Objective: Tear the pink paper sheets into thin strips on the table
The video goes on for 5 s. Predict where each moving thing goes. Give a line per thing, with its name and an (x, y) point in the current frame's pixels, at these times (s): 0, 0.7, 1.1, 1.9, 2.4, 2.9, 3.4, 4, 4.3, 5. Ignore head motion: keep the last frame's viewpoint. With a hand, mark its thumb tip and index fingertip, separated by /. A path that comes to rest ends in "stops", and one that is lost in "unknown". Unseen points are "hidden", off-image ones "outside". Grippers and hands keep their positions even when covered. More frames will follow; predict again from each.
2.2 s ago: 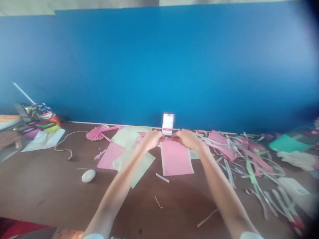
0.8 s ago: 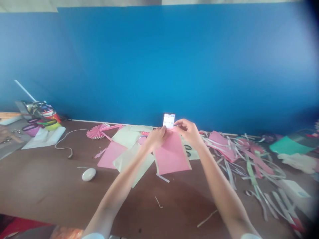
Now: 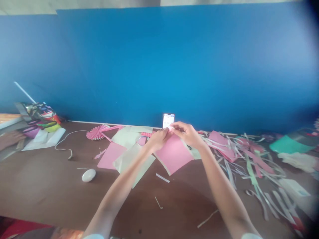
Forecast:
right hand: (174, 130)/(170, 126) (174, 129)/(171, 128) (175, 129)/(173, 130) (175, 130)/(172, 131) (175, 131)/(172, 130) (176, 129)/(173, 132) (175, 130)/(171, 131) (174, 134)/(170, 130) (174, 132)/(170, 132) (174, 134)/(171, 134)

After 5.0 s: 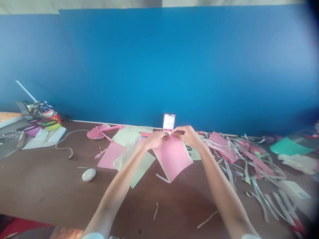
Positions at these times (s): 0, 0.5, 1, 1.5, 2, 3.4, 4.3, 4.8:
pink paper sheet with pale green backing sheet: (172, 157) (172, 155) (173, 154) (175, 154) (172, 155) (170, 150) (169, 151) (170, 154)
left hand: (169, 137)/(170, 141) (166, 140)/(168, 142) (163, 142)/(163, 145) (161, 144)/(159, 147) (166, 141)/(167, 144) (167, 134)/(170, 136) (169, 135)/(171, 137) (170, 137)/(171, 141)

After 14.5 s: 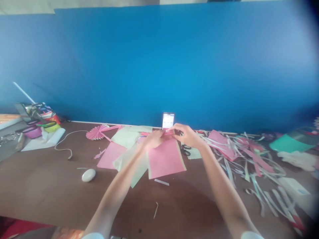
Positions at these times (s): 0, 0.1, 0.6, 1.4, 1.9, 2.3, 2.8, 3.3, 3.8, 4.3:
pink paper sheet with pale green backing sheet: (166, 156) (165, 156) (169, 155) (170, 157) (169, 153) (172, 153) (171, 148) (171, 158) (174, 155) (173, 154)
left hand: (170, 136)/(166, 139) (171, 136)/(166, 140) (171, 134)/(170, 136) (172, 134)/(167, 137) (173, 142)/(168, 141) (172, 145)/(170, 141) (171, 142)/(170, 137) (171, 132)/(173, 132) (171, 133)/(173, 136) (170, 135)/(172, 136)

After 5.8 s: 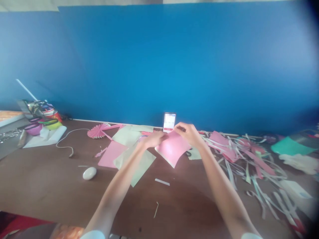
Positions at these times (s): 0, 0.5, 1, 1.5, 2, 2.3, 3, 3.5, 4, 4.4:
pink paper sheet with pale green backing sheet: (173, 148) (173, 150) (174, 149) (177, 147) (180, 147) (177, 148) (167, 154) (167, 154) (170, 155) (173, 151)
left hand: (168, 136)/(164, 142) (169, 135)/(165, 141) (168, 136)/(165, 142) (167, 139)/(165, 144) (167, 141)/(167, 145) (168, 142)/(164, 144) (160, 139)/(171, 134) (159, 139)/(169, 133) (160, 141)/(169, 137) (158, 144)/(167, 135)
right hand: (176, 129)/(174, 131) (175, 130)/(174, 129) (177, 128)/(176, 130) (180, 126)/(179, 128) (182, 125)/(181, 127) (179, 128)/(178, 130) (174, 136)/(170, 134) (175, 134)/(171, 134) (177, 136)/(171, 137) (180, 133)/(173, 134)

